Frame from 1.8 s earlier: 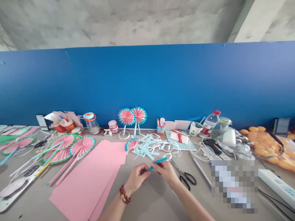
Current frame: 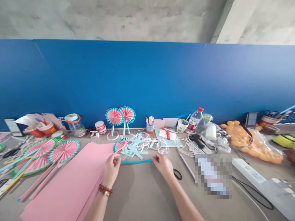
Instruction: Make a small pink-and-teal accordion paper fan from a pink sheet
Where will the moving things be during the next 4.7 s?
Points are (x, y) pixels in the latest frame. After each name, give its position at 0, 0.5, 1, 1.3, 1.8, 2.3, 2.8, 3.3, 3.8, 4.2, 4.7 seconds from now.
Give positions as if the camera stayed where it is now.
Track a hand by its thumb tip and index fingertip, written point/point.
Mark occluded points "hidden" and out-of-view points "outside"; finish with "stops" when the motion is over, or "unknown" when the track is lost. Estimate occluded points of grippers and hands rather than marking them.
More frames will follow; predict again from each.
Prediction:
teal paper strip: (137, 162) (137, 161) (139, 165) (132, 171) (129, 172) (129, 172) (126, 178) (133, 172) (134, 160) (133, 158) (135, 163)
pink paper sheet: (69, 183) (69, 183) (69, 183) (69, 183) (69, 183) (77, 176) (77, 178) stops
left hand: (121, 156)/(119, 155) (142, 181)/(141, 163) (137, 195)/(138, 170) (121, 183)/(124, 165) (94, 189)/(93, 172) (91, 178)/(93, 182) (125, 184)/(126, 172) (129, 176)/(127, 181) (120, 163)/(118, 171) (117, 162)/(116, 170) (123, 177)/(122, 182)
right hand: (153, 157)/(154, 159) (148, 162)/(145, 161) (152, 158)/(150, 157) (141, 171)/(138, 171) (140, 170)/(138, 170) (140, 172)/(138, 171) (140, 175)/(139, 178) (142, 170)/(141, 172) (148, 159)/(147, 157) (150, 157)/(150, 156) (153, 155)/(153, 153)

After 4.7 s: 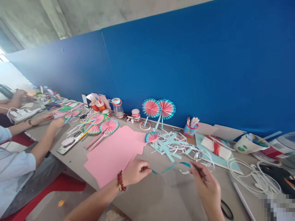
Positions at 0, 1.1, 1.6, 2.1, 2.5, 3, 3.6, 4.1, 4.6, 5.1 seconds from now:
teal paper strip: (170, 168) (129, 139) (63, 132) (78, 129) (89, 126) stops
left hand: (150, 171)/(148, 175) (131, 134)/(129, 143) (82, 127)/(83, 133) unknown
right hand: (192, 167)/(191, 163) (193, 168)/(197, 157) (185, 168)/(182, 162) (182, 168)/(179, 165) (180, 168)/(176, 167) (172, 172)/(168, 174) (172, 173)/(168, 175) stops

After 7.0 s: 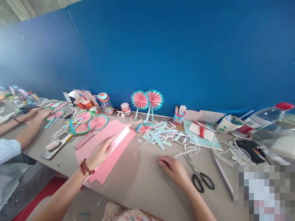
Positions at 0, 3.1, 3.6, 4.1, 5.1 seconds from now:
pink paper sheet: (104, 149) (105, 169) (155, 185) (176, 178) (171, 181)
left hand: (111, 146)/(118, 136) (70, 175)/(79, 169) (138, 143)/(136, 148) (146, 168)/(150, 162) (132, 167)/(134, 149)
right hand: (161, 161)/(159, 163) (152, 151)/(147, 150) (191, 163)/(169, 159) (190, 169)/(186, 159) (186, 172)/(183, 166)

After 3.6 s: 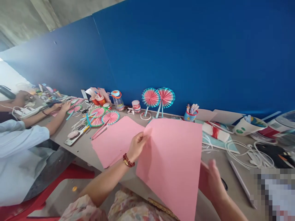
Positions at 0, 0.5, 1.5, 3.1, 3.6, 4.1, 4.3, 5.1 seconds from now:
pink paper sheet: (171, 163) (188, 167) (181, 169) (167, 172) (171, 171) (176, 170) (166, 181) (168, 163)
left hand: (149, 136)/(147, 141) (157, 160)/(160, 156) (144, 156)/(146, 142) (152, 148)/(153, 145) (158, 167)/(161, 154) unknown
right hand: (203, 158)/(180, 154) (202, 165)/(198, 157) (198, 166)/(194, 162) (180, 218)/(175, 183) unknown

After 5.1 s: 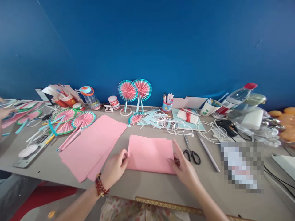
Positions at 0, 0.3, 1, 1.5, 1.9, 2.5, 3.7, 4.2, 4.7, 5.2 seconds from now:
teal paper strip: (51, 128) (51, 128) (51, 128) (51, 128) hidden hidden hidden (51, 119) (49, 122) (131, 121)
pink paper sheet: (151, 155) (149, 154) (148, 153) (149, 151) (150, 153) (153, 155) (151, 156) (149, 160) (148, 164) (144, 169)
teal paper rectangle: hidden hidden hidden (67, 116) (67, 116) (67, 116) (44, 117) (137, 141) stops
left hand: (128, 157)/(128, 156) (127, 157)/(132, 148) (125, 159)/(132, 151) (128, 155)/(130, 143) (127, 157)/(130, 144) (124, 156)/(122, 140) (63, 130)/(67, 125) (60, 123)/(62, 126) (52, 122)/(48, 126) (135, 133)/(139, 133)
right hand: (171, 158)/(174, 142) (170, 156)/(162, 151) (168, 153)/(162, 148) (167, 153)/(163, 146) (166, 153)/(164, 146) (172, 154)/(172, 143) (169, 159)/(168, 155) unknown

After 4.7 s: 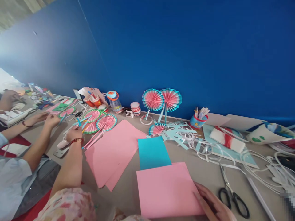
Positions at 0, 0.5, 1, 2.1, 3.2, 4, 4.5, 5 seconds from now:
teal paper strip: (79, 122) (156, 140) (161, 138) (161, 138) (161, 138) (166, 129) (155, 135) (155, 135)
pink paper sheet: (168, 190) (164, 197) (163, 201) (162, 200) (165, 194) (173, 210) (175, 194) (170, 178)
teal paper rectangle: (153, 153) (153, 153) (151, 151) (125, 111) (138, 117) stops
left hand: (81, 122)/(78, 124) (156, 151)/(160, 150) (138, 151)/(139, 143) (117, 113)/(116, 113) (143, 186)/(153, 182) (168, 149)/(173, 137) (148, 190)/(157, 178) (149, 180)/(146, 159)
right hand: (196, 196)/(192, 186) (200, 202)/(191, 188) outside/(194, 199) (199, 219)/(191, 199) outside outside outside (198, 188)/(206, 170)

